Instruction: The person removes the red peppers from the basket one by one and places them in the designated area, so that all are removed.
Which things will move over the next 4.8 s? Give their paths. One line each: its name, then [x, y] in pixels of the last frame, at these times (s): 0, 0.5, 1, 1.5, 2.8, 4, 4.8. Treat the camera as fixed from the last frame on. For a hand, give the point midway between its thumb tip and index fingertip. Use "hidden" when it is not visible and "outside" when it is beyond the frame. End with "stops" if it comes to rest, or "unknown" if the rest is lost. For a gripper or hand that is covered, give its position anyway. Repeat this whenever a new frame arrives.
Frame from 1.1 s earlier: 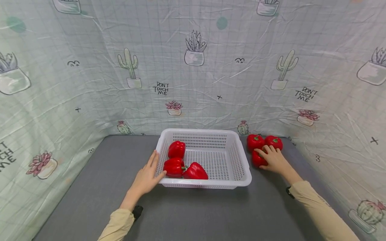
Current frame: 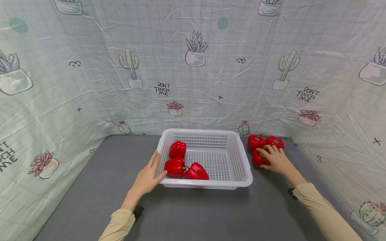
right hand: [259, 159] [256, 149] [246, 138] [223, 135] [188, 166] [190, 170] [191, 171]

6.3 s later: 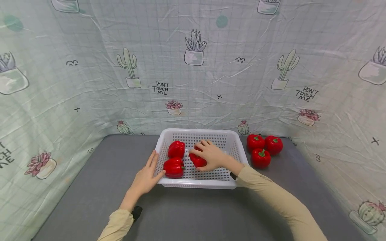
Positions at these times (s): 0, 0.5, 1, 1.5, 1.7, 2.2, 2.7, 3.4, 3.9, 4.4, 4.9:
red bell pepper: [198, 157] [206, 150] [219, 147] [231, 149] [235, 150] [251, 152] [268, 156] [281, 158] [283, 158] [280, 158] [280, 160]
right hand: [192, 161] [200, 154] [212, 149] [223, 150] [228, 151] [245, 153] [264, 156] [278, 157] [278, 157] [276, 157] [276, 160]

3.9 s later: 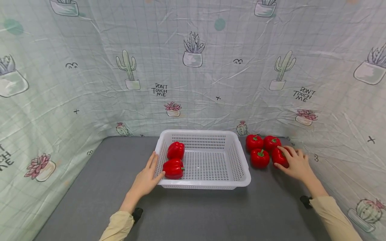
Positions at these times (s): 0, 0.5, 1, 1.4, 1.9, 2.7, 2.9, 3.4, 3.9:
right hand: [277, 156] [274, 157] [275, 160] [276, 159] [275, 158] [276, 159] [274, 158] [261, 152] [238, 148]

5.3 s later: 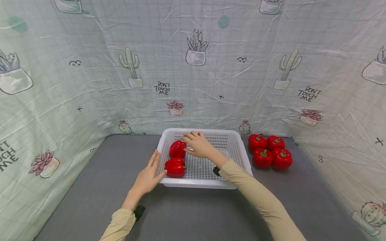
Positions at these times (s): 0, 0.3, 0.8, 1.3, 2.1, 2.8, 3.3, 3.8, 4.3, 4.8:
red bell pepper: [178, 149] [178, 149] [178, 150] [183, 151] [188, 152] [190, 151] [192, 149] [198, 149] [211, 148] [230, 152]
right hand: [181, 145] [176, 148] [177, 152] [183, 152] [186, 153] [187, 152] [190, 150] [196, 152] [207, 151] [226, 154]

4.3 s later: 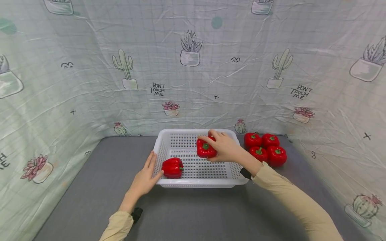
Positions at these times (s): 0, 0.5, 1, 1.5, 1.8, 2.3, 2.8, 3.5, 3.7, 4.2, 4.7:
red bell pepper: [207, 147] [226, 151] [244, 155] [258, 158] [262, 160] [264, 167] stops
right hand: [203, 150] [222, 153] [240, 158] [256, 162] [261, 164] [263, 169] [262, 172] stops

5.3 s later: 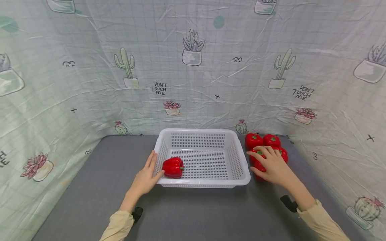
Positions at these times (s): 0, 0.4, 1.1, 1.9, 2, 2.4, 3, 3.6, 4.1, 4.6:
red bell pepper: [173, 167] [173, 167] [173, 167] [173, 167] [173, 167] [173, 167] [178, 167] [182, 167] [185, 166] [189, 165]
right hand: [250, 163] [238, 156] [199, 146] [181, 162] [180, 164] [178, 170] [178, 172] [180, 170] [182, 169] [185, 169]

